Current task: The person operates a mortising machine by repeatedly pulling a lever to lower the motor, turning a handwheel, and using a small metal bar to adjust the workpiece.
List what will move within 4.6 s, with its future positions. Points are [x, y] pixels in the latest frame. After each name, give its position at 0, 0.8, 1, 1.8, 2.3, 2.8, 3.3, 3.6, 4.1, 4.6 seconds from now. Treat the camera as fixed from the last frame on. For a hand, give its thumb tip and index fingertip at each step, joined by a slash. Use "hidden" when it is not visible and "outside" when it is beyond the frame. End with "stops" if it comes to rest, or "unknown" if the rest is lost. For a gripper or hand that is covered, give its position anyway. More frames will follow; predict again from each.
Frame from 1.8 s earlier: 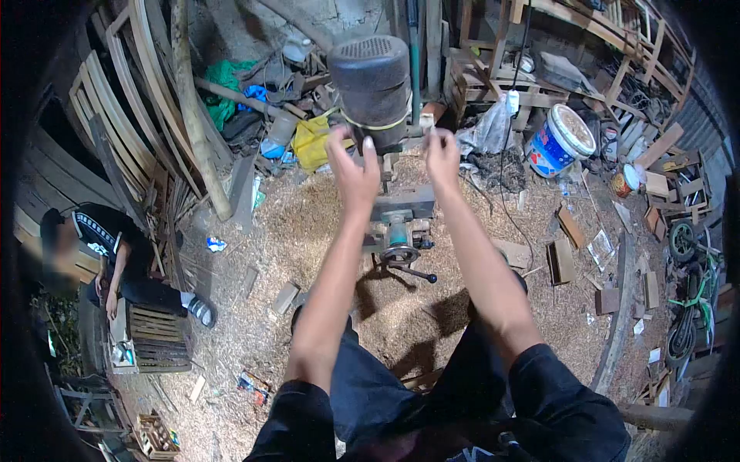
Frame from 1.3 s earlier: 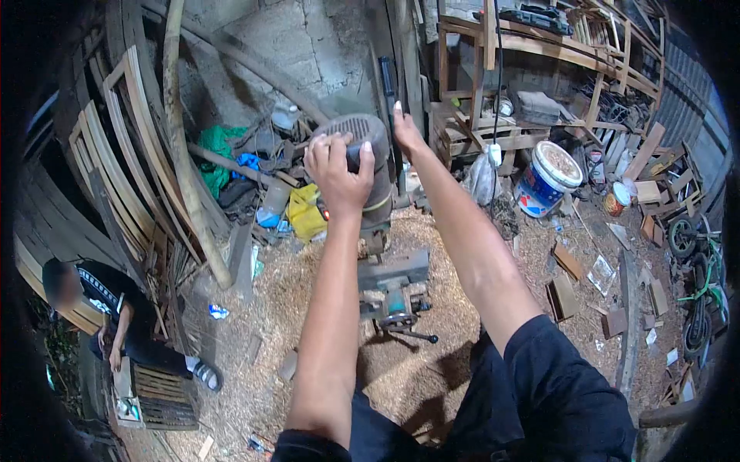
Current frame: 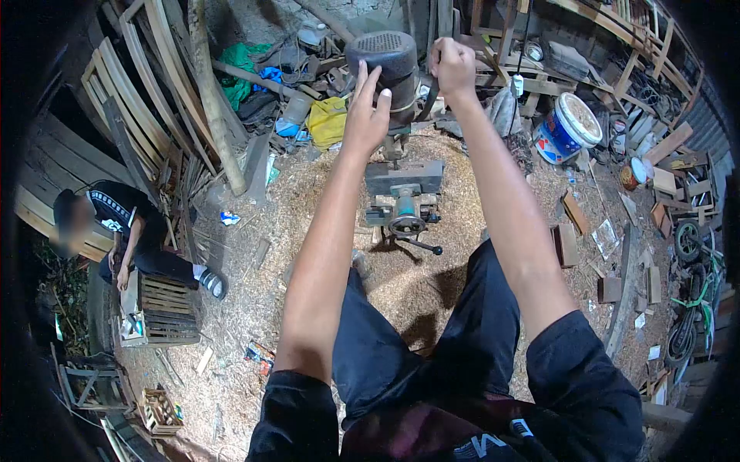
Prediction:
long green feed lever with black grip: [436, 88] [450, 109] [445, 113] [421, 82] [421, 82] [421, 82] [421, 82] [421, 82] [420, 25] [416, 31]
left hand: [386, 91]/[377, 66] [416, 113]/[414, 90] [397, 114]/[397, 92] [403, 227]/[390, 211] [405, 238]/[393, 212] [409, 238]/[394, 214] [397, 204]/[389, 191] [376, 97]/[363, 83] [392, 48]/[378, 37] [389, 54]/[377, 39]
right hand: [440, 38]/[435, 63] [447, 82]/[442, 99] [448, 85]/[442, 104] [433, 224]/[437, 224] [429, 268]/[442, 245] [429, 269]/[443, 245] [435, 216]/[446, 201] [445, 97]/[456, 93] [424, 3]/[432, 19] outside

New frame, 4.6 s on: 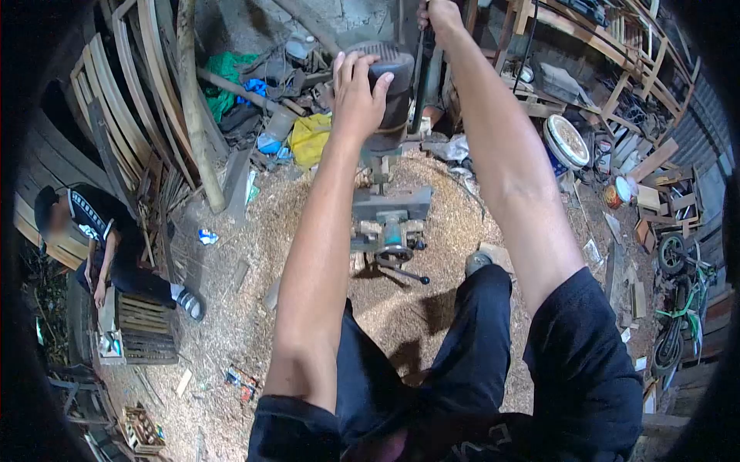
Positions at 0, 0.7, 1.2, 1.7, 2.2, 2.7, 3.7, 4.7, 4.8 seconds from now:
long green feed lever with black grip: [421, 52] [437, 104] [438, 116] [439, 128] [442, 137] [441, 115] [418, 97] [418, 97] [420, 48]
left hand: [388, 76]/[375, 58] [395, 141]/[380, 98] [392, 149]/[376, 109] [384, 162]/[368, 124] [382, 160]/[359, 119] [378, 176]/[359, 141] [385, 252]/[383, 242] [402, 67]/[378, 48] [402, 64]/[380, 50]
right hand: outside/[424, 4] [440, 38]/[428, 63] [445, 62]/[440, 86] [448, 94]/[444, 118] [451, 122]/[447, 139] [463, 137]/[450, 118] [421, 280]/[425, 283] [432, 59]/[433, 63] [421, 45]/[427, 51]

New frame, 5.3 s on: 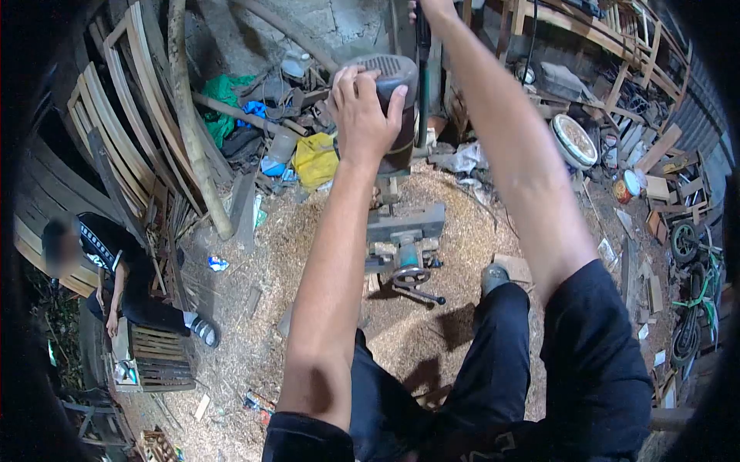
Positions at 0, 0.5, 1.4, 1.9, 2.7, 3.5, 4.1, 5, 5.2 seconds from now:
long green feed lever with black grip: [423, 58] [433, 79] [441, 121] [444, 130] [445, 151] [444, 150] [419, 119] stops
dark cylindrical mortiser motor: [382, 110] [383, 114] [378, 115] [379, 120] [379, 123] [379, 123] [382, 133] stops
left hand: [400, 89]/[375, 73] [395, 105]/[375, 77] [392, 162]/[379, 133] [385, 177]/[373, 135] [369, 164]/[365, 147] [373, 182]/[370, 167] [393, 253]/[392, 246] [399, 278]/[398, 269] [398, 277]/[396, 268]
right hand: outside [421, 4]/[430, 37] [446, 62]/[444, 89] [456, 83]/[454, 107] [456, 125]/[456, 145] [455, 124]/[452, 143] [441, 261]/[446, 259] [438, 302]/[440, 301] [439, 298]/[443, 296]

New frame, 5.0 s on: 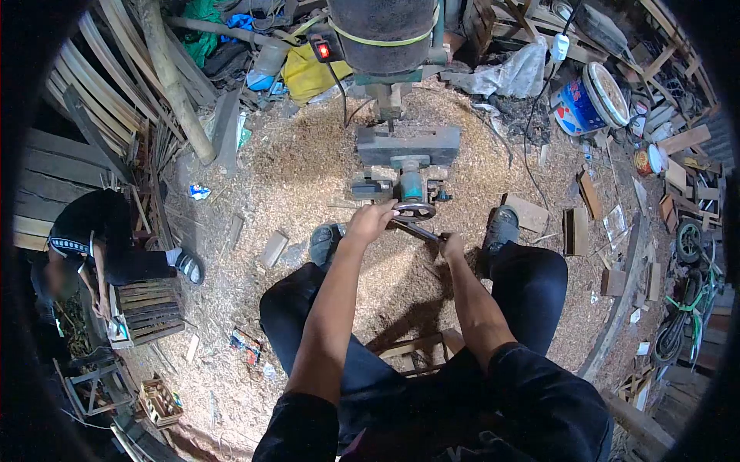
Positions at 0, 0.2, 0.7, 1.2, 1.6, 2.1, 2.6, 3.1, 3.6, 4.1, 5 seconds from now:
long green feed lever with black grip: [439, 21] [439, 21] [439, 21] outside outside outside outside outside [479, 10] [484, 21] [496, 64]
dark cylindrical mortiser motor: [384, 29] [384, 29] [384, 29] outside outside outside [385, 1] outside outside outside [381, 14]
left hand: [395, 214]/[395, 202] [395, 213]/[394, 201] [367, 63]/[334, 32] outside outside outside [408, 1]/outside outside [386, 18]/outside [395, 41]/[380, 9] [385, 91]/[374, 64]
right hand: [438, 241]/[440, 240] [440, 236]/[445, 234] [480, 72]/[480, 67] outside unknown

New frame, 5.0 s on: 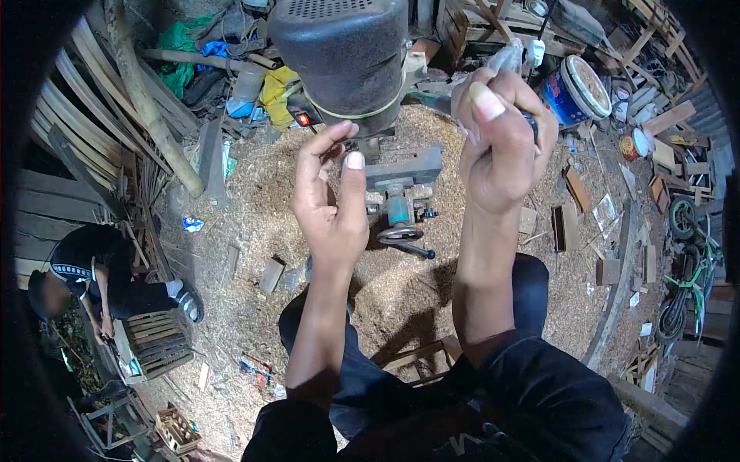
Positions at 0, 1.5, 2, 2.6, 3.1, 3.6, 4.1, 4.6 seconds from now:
long green feed lever with black grip: [465, 106] [408, 31] [408, 31] [408, 31] [408, 31] [408, 31] [408, 31] outside
dark cylindrical mortiser motor: [345, 60] [346, 54] [346, 54] [346, 54] [346, 54] [346, 54] [346, 54] [351, 14]
round metal handwheel: [399, 234] [403, 234] [396, 235] [376, 237] stops
small metal bar with black ball knob: [414, 248] [411, 245] [408, 245] [363, 261] stops
left hand: [354, 155]/[341, 125] [393, 236]/[393, 218] [387, 242]/[386, 222] [351, 254]/[352, 245] [359, 263]/[357, 258] [370, 258]/[367, 252] [335, 162]/[307, 132] outside
right hand: [476, 97]/[482, 128] [426, 246]/[434, 246] [425, 241]/[429, 248] [371, 243]/[355, 252] [384, 249]/[380, 259] [404, 254]/[400, 261] [434, 121]/[417, 124] outside/[394, 4]

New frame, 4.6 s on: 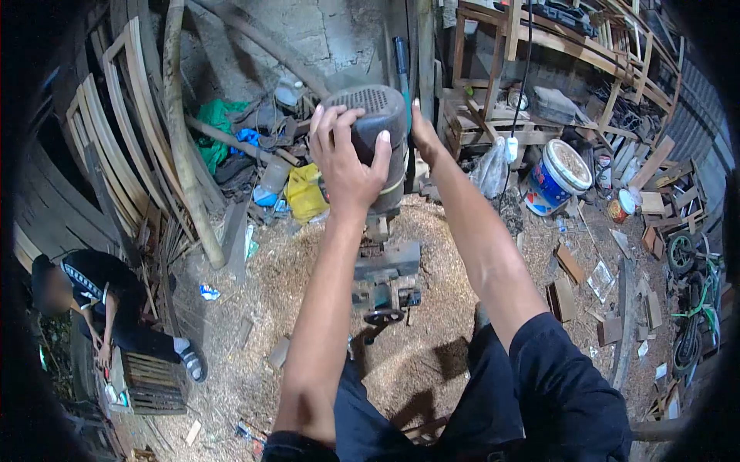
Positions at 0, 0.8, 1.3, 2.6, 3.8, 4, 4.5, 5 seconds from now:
long green feed lever with black grip: [405, 92] [424, 110] [423, 122] [429, 161] [437, 204] [437, 210] [436, 197] [416, 148]
dark cylindrical mortiser motor: [372, 139] [370, 157] [369, 156] [367, 158] [367, 170] [368, 173] [367, 174] [373, 162]
left hand: [381, 135]/[359, 113] [381, 158]/[358, 128] [373, 193]/[349, 149] [384, 214]/[366, 174] [364, 245]/[358, 224] [367, 248]/[362, 226] [359, 259]/[359, 243] [366, 311]/[360, 304]
right hand: [416, 101]/[400, 122] [423, 36]/[421, 64] [421, 51]/[420, 76] [426, 107]/[421, 129] [447, 195]/[453, 215] [448, 210]/[452, 225] [449, 186]/[435, 175] [410, 312]/[417, 304]

